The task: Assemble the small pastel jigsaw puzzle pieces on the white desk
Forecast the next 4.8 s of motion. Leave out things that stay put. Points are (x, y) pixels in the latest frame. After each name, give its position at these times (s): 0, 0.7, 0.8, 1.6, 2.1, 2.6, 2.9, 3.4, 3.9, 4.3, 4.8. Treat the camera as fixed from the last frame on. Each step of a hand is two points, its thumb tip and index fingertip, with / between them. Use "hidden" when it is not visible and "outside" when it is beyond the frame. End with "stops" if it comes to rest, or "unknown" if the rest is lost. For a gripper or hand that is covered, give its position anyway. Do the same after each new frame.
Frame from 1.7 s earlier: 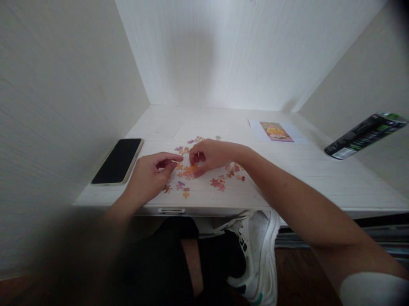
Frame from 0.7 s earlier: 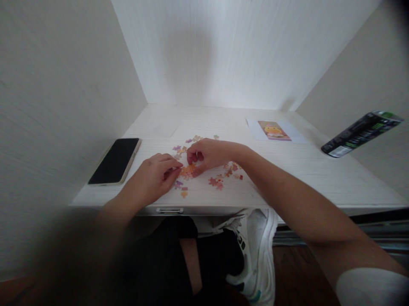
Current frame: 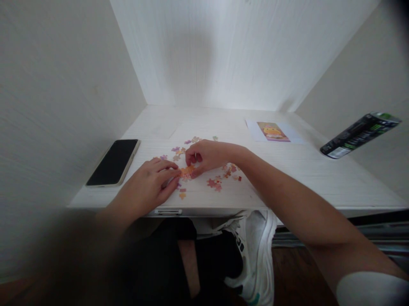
left hand: (180, 181)/(181, 180) (178, 179)/(182, 176) (178, 180)/(182, 177) (155, 179)/(161, 173) (151, 178)/(159, 173) (161, 181)/(166, 175) (162, 179)/(168, 173) (159, 174)/(163, 169) (171, 177)/(178, 171) (243, 203)/(240, 181) (247, 184)/(248, 182)
right hand: (194, 177)/(191, 168) (194, 177)/(191, 168) (194, 177)/(191, 169) (193, 173)/(193, 166) (187, 147)/(193, 147) (188, 145)/(194, 146) (192, 142)/(197, 143) (212, 144)/(214, 142) (217, 143)/(223, 143) (216, 142)/(221, 142) (215, 143)/(219, 143)

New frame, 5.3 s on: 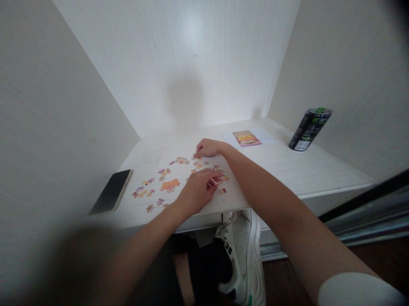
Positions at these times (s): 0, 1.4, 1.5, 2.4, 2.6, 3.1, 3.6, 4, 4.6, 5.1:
left hand: (215, 186)/(224, 177) (167, 191)/(175, 187) (169, 191)/(175, 188) (171, 190)/(174, 188) (171, 190)/(174, 188) (170, 190)/(175, 188) (170, 191)/(173, 190) stops
right hand: (196, 158)/(199, 157) (177, 180)/(180, 181) (179, 181)/(181, 182) (181, 183)/(186, 185) (181, 184)/(187, 185) (179, 185)/(185, 183) (180, 189)/(185, 184) (181, 187)/(181, 184) (179, 185)/(182, 184) (182, 183)/(184, 185)

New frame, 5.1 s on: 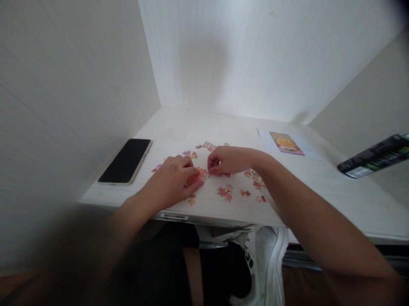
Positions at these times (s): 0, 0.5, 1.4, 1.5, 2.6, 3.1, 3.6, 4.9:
pale pink and orange puzzle piece: (208, 174) (206, 173) (199, 177) (199, 178) hidden hidden hidden hidden
left hand: (202, 182)/(198, 180) (197, 182)/(199, 174) (193, 181)/(196, 179) (194, 182)/(196, 179) (196, 182)/(200, 178) (192, 174)/(201, 165) (201, 179)/(199, 172) (202, 181)/(206, 175)
right hand: (213, 174)/(212, 176) (210, 179)/(207, 171) (205, 179)/(201, 179) (206, 178)/(202, 178) (206, 178)/(204, 178) (206, 168)/(201, 166) (207, 165)/(204, 165) (237, 155)/(243, 154)

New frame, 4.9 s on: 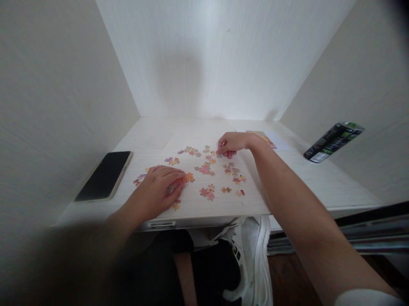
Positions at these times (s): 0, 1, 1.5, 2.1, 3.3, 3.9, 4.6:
left hand: (183, 186)/(187, 179) (169, 172)/(174, 168) (131, 165)/(144, 163) (129, 171)/(142, 166) (178, 196)/(178, 201) (217, 220)/(220, 204) (214, 220)/(218, 202)
right hand: (216, 156)/(223, 155) (197, 150)/(196, 151) (192, 155)/(190, 156) (186, 164)/(179, 165) (207, 141)/(216, 143) (216, 138)/(222, 141) (229, 167)/(228, 161)

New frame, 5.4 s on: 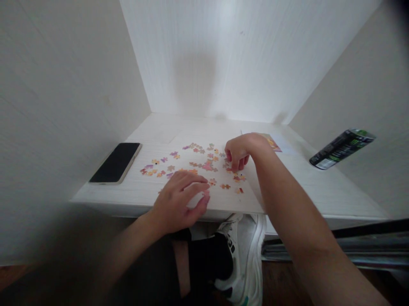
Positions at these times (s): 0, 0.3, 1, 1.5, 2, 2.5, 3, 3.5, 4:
beige and pink puzzle piece: (229, 166) (227, 167) (211, 180) stops
left hand: (205, 197)/(209, 190) (167, 155)/(170, 149) (122, 136)/(126, 139) (134, 157)/(135, 157) (163, 193)/(163, 190) (161, 184)/(162, 187) (180, 184)/(185, 182) (174, 177)/(178, 178) (148, 166)/(154, 165)
right hand: (236, 175)/(233, 166) (230, 171)/(230, 164) (213, 182)/(212, 181) (193, 147)/(201, 149) (206, 130)/(211, 135) (208, 144)/(211, 146) (210, 155)/(210, 154) (229, 157)/(227, 153) (225, 159)/(225, 157)

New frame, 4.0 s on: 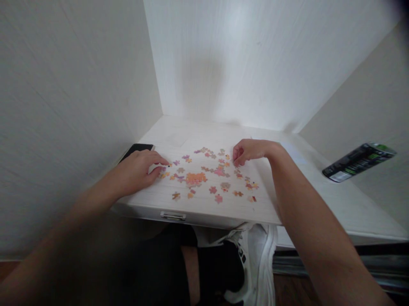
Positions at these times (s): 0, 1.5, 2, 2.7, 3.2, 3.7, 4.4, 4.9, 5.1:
left hand: (163, 168)/(167, 167) (159, 162)/(162, 159) (149, 164)/(159, 164) (158, 174)/(163, 170) (165, 174)/(162, 172) (173, 170)/(172, 170) (173, 171)/(172, 171) (179, 173)/(179, 174) (185, 179)/(186, 177)
right hand: (237, 165)/(236, 163) (210, 153)/(206, 153) (216, 155)/(210, 157) (223, 148)/(226, 149) (234, 171)/(238, 165) (228, 189)/(226, 184) (231, 181)/(229, 178) (216, 151)/(214, 153) (222, 151)/(217, 151)

